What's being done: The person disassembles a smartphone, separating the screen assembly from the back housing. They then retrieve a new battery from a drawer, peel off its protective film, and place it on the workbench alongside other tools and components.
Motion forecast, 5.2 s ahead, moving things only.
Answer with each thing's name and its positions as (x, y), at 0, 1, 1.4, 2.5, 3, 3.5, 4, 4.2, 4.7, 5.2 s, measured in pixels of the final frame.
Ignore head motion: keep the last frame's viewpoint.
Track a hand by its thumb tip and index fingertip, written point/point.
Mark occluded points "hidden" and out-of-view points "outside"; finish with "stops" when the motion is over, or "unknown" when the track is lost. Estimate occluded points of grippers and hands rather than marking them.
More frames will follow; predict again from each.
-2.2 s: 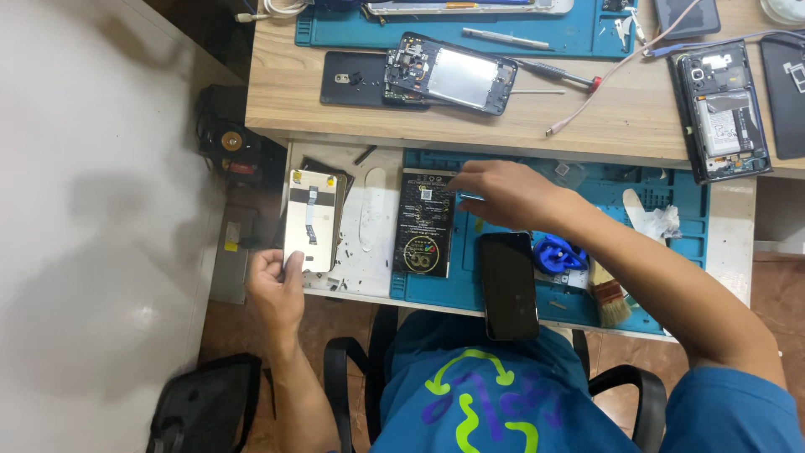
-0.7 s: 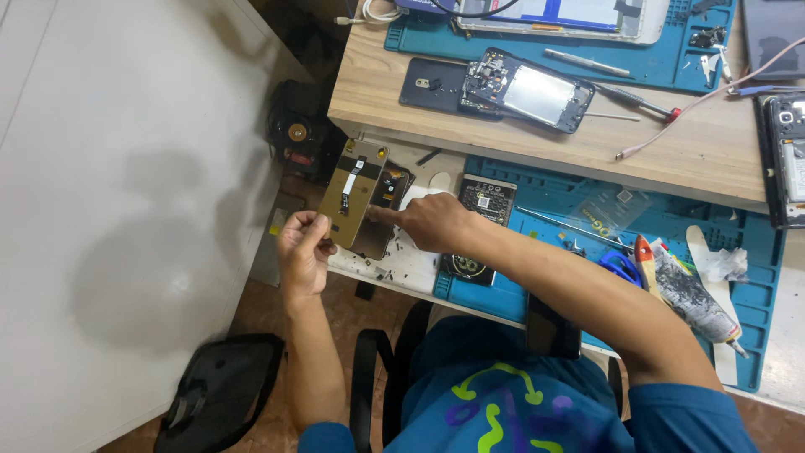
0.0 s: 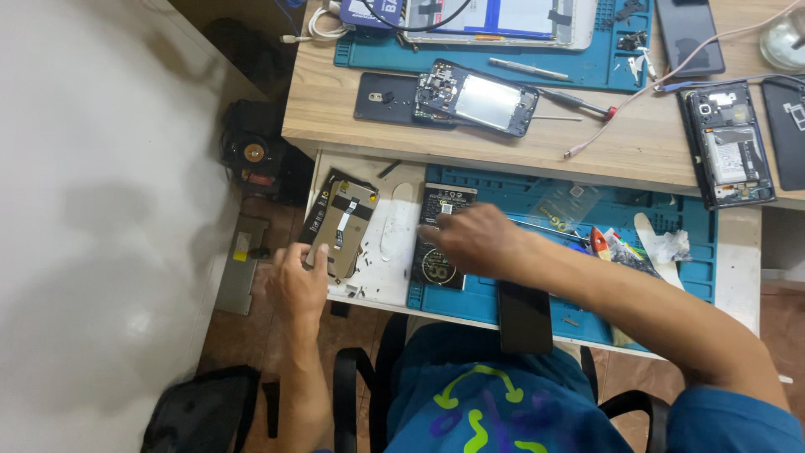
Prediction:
gold-backed phone screen panel: (343, 226) (415, 188) (415, 188) (415, 188) hidden hidden hidden hidden hidden hidden
black printed screen protector pack: (440, 235) (436, 220) (396, 223) (336, 213) (357, 208) (358, 209) (362, 208) (363, 216) stops
black smartphone: (525, 315) (525, 315) (525, 315) (525, 315) (525, 315) (525, 315) (525, 315) (525, 315) (530, 303) (510, 295)
blue suction cup: (578, 267) (578, 267) (578, 267) (578, 267) (578, 267) (578, 267) (577, 265) (583, 267) (627, 220) (637, 223)
left hand: (322, 248)/(310, 254) (428, 246)/(414, 249) (392, 249)/(364, 224) (355, 230)/(325, 207) (379, 244)/(332, 197) (378, 243)/(334, 199) (387, 238)/(337, 198) (415, 242)/(371, 199) (534, 340)/(529, 242) (528, 303)/(490, 260)
right hand: (445, 243)/(428, 240) (605, 239)/(593, 203) (604, 238)/(591, 202) (602, 234)/(589, 206) (641, 238)/(632, 205) (646, 261)/(640, 227) (591, 281)/(588, 271) (606, 269)/(601, 263) (646, 229)/(643, 223) (657, 232)/(656, 227)

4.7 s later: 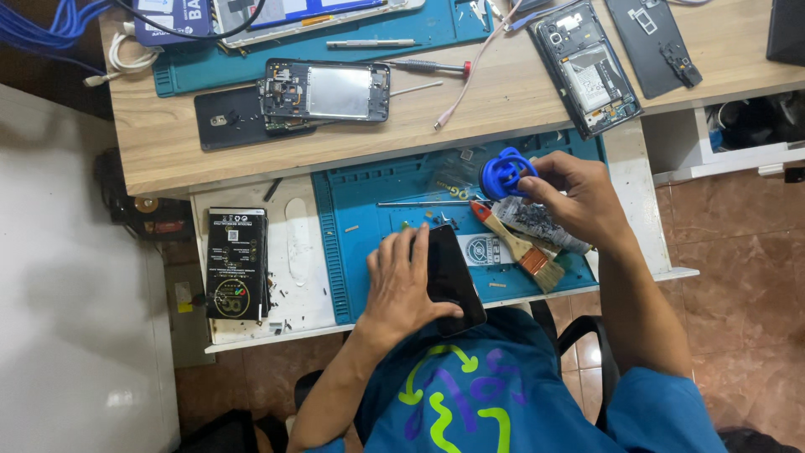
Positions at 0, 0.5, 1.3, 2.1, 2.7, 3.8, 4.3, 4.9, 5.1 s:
black smartphone: (452, 279) (425, 282) (322, 267) (323, 264) (329, 263) (322, 252) stops
blue suction cup: (508, 175) (519, 174) (478, 173) (476, 177) (507, 167) stops
crumpled glue tube: (541, 223) (541, 223) (541, 223) (541, 223) (541, 223) (543, 219) (571, 217) (592, 201) (590, 187)
left hand: (459, 318)/(426, 225) (435, 291)/(390, 258) (329, 210)/(298, 235) (333, 210)/(305, 232) (340, 213)/(310, 212) (428, 238)/(432, 210) (466, 235)/(482, 221) (468, 237)/(473, 229) (464, 239)/(471, 232)
right hand: (523, 182)/(520, 176) (535, 181)/(534, 175) (490, 172)/(488, 166) (487, 166)/(476, 146) (513, 155)/(509, 142) (555, 247)/(555, 211) (589, 246)/(577, 195) (593, 217)/(558, 184) (601, 212)/(577, 177)

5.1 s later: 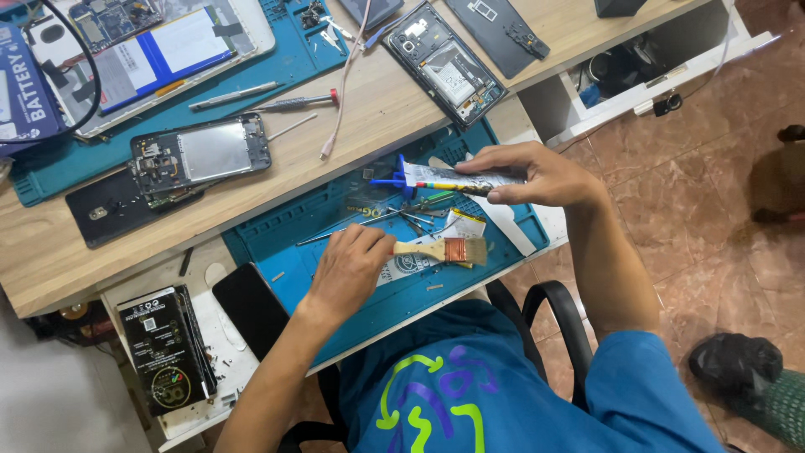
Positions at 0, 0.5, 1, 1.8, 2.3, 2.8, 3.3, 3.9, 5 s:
crumpled glue tube: (460, 181) (479, 175) (498, 171) (459, 178) (447, 180) (452, 184) stops
wooden brush with red tip: (435, 249) (413, 242) (444, 190) (406, 229) stops
white printed label card: (409, 262) (409, 262) (409, 262) (427, 250) (419, 252) (407, 268) (416, 270) (419, 272) (434, 211)
left hand: (387, 254)/(392, 245) (361, 257)/(361, 244) (403, 215)/(400, 202) (398, 284)/(393, 249) (380, 289)/(380, 261) (379, 291)/(377, 272) (353, 249)/(356, 242) (375, 269)/(372, 268) (364, 253)/(368, 238)
right hand: (487, 198)/(459, 170) (503, 197)/(482, 166) (511, 199)/(503, 165) (480, 193)/(466, 165) (471, 198)/(456, 170) (437, 279)/(422, 258) (456, 271)/(433, 255) (459, 272)/(439, 258) (474, 235)/(468, 203)

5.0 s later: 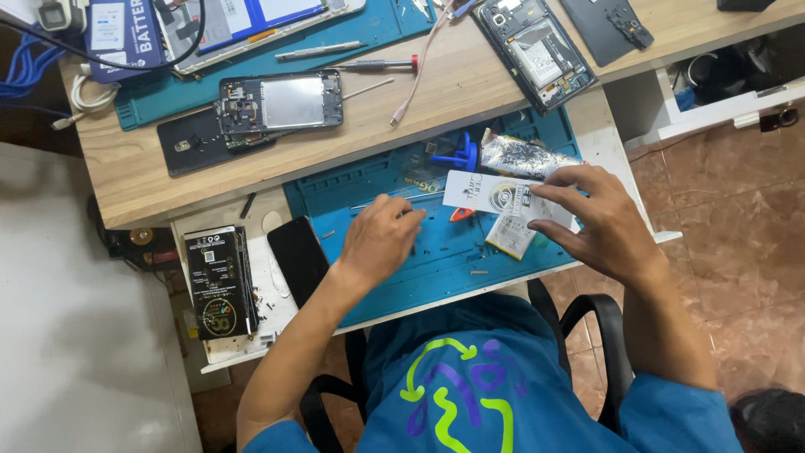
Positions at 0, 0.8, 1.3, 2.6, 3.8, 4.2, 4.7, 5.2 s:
blue suction cup: (463, 154) (463, 154) (463, 154) (462, 171) (444, 170) (452, 173) (441, 175) (436, 179)
white printed label card: (494, 194) (442, 203) (432, 250) stops
clear plastic film with gold lettering: (423, 170) (423, 170) (423, 170) (423, 170) (412, 189) (410, 182) stops
left hand: (415, 226)/(421, 212) (426, 235)/(405, 172) (410, 276)/(414, 236) (436, 193)/(409, 160) (420, 227)/(391, 178) (416, 213)/(394, 167) (420, 220)/(396, 176) (415, 209)/(386, 171)
right hand: (533, 224)/(534, 189) (481, 217)/(474, 196) (454, 267)/(441, 239) (469, 199)/(457, 163) (442, 202)/(431, 170) (452, 207)/(437, 175) (442, 206)/(431, 181) (442, 199)/(433, 176)

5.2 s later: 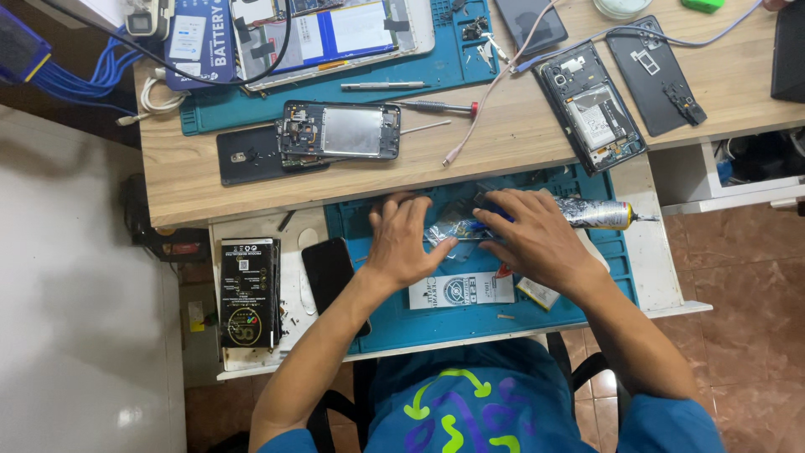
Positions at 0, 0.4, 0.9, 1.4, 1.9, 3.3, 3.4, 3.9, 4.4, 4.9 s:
blue suction cup: (481, 223) (511, 214) (525, 216) (532, 214) (538, 219) (523, 213) (526, 205) (523, 193) stops
wooden brush with red tip: (504, 269) (504, 269) (504, 269) (504, 269) (504, 269) (525, 252) (516, 239) (512, 218) stops
clear plastic film with gold lettering: (453, 224) (467, 212) (476, 225) (459, 215) (474, 207) (489, 201) stops
white battery with yellow edge: (538, 292) (538, 292) (538, 292) (538, 292) (538, 292) (538, 292) (538, 292) (538, 292) (551, 263) (548, 270)
left hand: (453, 247)/(429, 206) (456, 236)/(446, 211) (454, 236)/(458, 216) (426, 221)/(440, 210) (450, 207)/(467, 194) (510, 275)/(508, 252) (499, 255)/(499, 243) (477, 228)/(477, 216) (467, 233)/(466, 221) (455, 233)/(454, 222)
right hand: (484, 243)/(478, 219) (518, 228)/(518, 220) (542, 232)/(538, 224) (549, 228)/(546, 220) (555, 229)/(551, 221) (537, 218)/(540, 197) (543, 218)/(547, 196) (566, 237)/(566, 231) (509, 277)/(515, 277) (517, 257)/(506, 250)

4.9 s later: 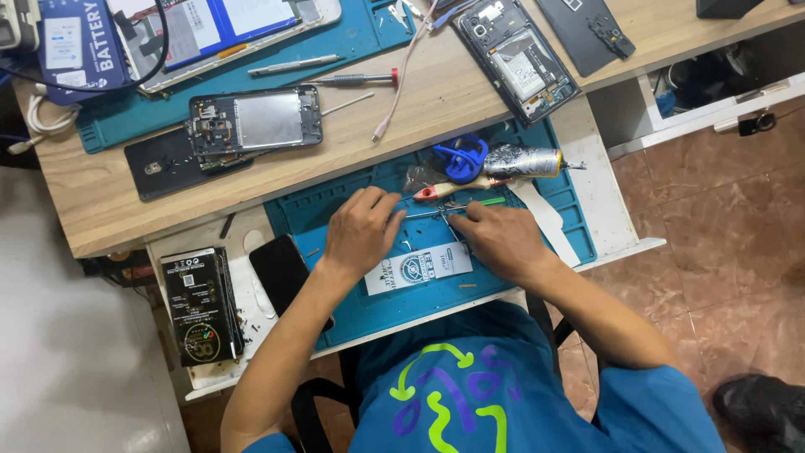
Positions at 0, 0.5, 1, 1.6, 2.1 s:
white printed label card: (418, 267) (418, 267) (421, 265) (371, 239) (377, 197)
white battery with yellow edge: (505, 233) (500, 241) (495, 249) stops
left hand: (401, 211)/(398, 200) (385, 243)/(385, 233) (388, 278)/(395, 262) (346, 230)/(351, 209) (348, 207)/(351, 190)
right hand: (468, 225)/(456, 220) (465, 233)/(468, 226) (487, 218)/(482, 208) (491, 220)/(485, 210) (493, 214)/(481, 202)

